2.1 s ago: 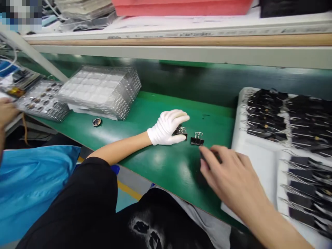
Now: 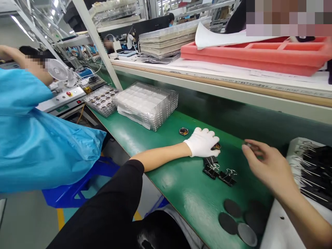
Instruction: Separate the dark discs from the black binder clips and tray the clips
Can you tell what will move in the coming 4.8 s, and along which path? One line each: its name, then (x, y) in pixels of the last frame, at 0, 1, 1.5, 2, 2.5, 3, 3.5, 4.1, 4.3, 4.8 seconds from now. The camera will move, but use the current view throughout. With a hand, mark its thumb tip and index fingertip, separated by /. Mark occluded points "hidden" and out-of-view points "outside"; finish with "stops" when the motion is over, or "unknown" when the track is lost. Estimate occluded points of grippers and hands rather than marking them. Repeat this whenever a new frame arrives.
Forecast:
round black and gold watch case: (216, 147) (221, 149) (220, 148) (219, 148) (219, 147) (219, 148) hidden hidden hidden (225, 145)
dark round disc: (250, 146) (218, 147) (216, 147) (216, 146) (217, 146) (216, 148) (223, 149) (221, 146) (221, 146) (220, 143)
black binder clip: (227, 178) (227, 178) (241, 160) (232, 153) (232, 152) (231, 152) (230, 153) (221, 146) (219, 145) (213, 140)
black binder clip: (211, 172) (211, 172) (211, 172) (211, 172) (211, 172) (211, 172) (211, 172) (211, 172) (218, 175) (242, 154)
left hand: (219, 150)/(212, 142) (219, 155)/(224, 140) (220, 152)/(223, 149) (220, 155)/(213, 140) (220, 154)/(219, 141) (221, 156)/(211, 144) (229, 157)/(220, 145) (222, 150)/(230, 146) (220, 144)/(220, 140) (219, 148)/(215, 138)
right hand: (242, 146)/(240, 141) (238, 144)/(226, 144) (244, 158)/(242, 159) (235, 150)/(236, 154) (233, 141)/(236, 145) (237, 127)/(233, 126) (240, 129)/(236, 129) (215, 169)/(221, 153) (216, 170)/(215, 156) (248, 152)/(243, 150)

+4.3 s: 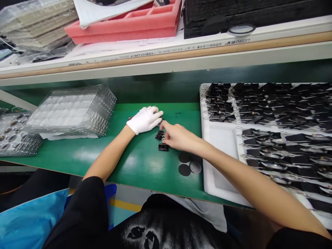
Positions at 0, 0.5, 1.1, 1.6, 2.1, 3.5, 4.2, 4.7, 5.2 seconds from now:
round black and gold watch case: hidden (163, 119) (166, 120) (169, 120) (170, 118) (217, 133) (292, 192) hidden hidden
dark round disc: (164, 119) (163, 118) (166, 119) (169, 119) (170, 117) (218, 131) (293, 191) hidden hidden
black binder clip: (163, 119) (157, 118) (159, 119) (163, 119) (165, 117) (207, 128) (271, 187) hidden hidden
black binder clip: (163, 147) (173, 119) (173, 119) (175, 119) (175, 118) (230, 135) (314, 197) hidden hidden
left hand: (160, 120)/(161, 116) (163, 123)/(158, 116) (165, 124)/(162, 116) (168, 125)/(165, 115) (167, 121)/(165, 111) (152, 99)/(159, 111) (161, 103)/(164, 115) (149, 108)/(154, 104) (132, 120)/(119, 107)
right hand: (164, 142)/(159, 132) (179, 115)/(176, 115) (169, 98)/(171, 103) (173, 99)/(174, 99) (174, 94)/(173, 97) (223, 138)/(216, 129) (298, 197)/(282, 187) (211, 185)/(199, 177) (187, 176)/(180, 163)

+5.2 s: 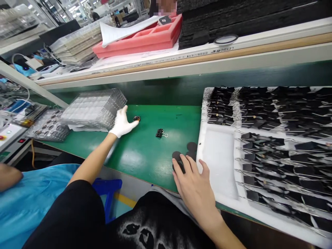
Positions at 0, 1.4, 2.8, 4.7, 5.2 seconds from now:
round black and gold watch case: (137, 119) (159, 120) (160, 121) hidden hidden
dark round disc: (177, 156) (166, 118) (164, 120) hidden hidden
left hand: (136, 119)/(127, 107) (163, 123)/(164, 110) (164, 124)/(166, 110) unknown
right hand: (178, 172)/(173, 160) (162, 122)/(162, 117) (170, 113)/(175, 115) outside outside

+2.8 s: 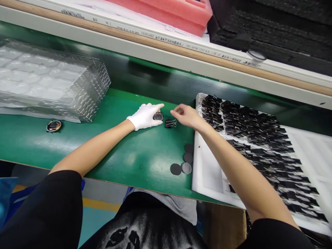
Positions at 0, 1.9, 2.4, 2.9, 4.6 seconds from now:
black binder clip: (169, 123) hidden hidden (167, 115) (164, 114)
right hand: (171, 111)/(174, 114) outside/(293, 248) (254, 218)/(269, 212) (253, 219)/(268, 212) outside

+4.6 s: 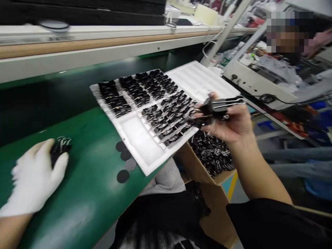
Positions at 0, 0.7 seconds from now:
black binder clip: (61, 149) (57, 158)
bunch of black binder clips: (215, 112) (83, 163)
left hand: (63, 154)/(54, 140) (56, 176)/(48, 144)
right hand: (213, 106)/(200, 100) (99, 167)/(59, 163)

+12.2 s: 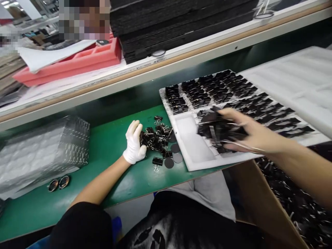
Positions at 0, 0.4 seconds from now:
bunch of black binder clips: (220, 129) (144, 138)
right hand: (220, 146)/(214, 117) (150, 147)/(139, 135)

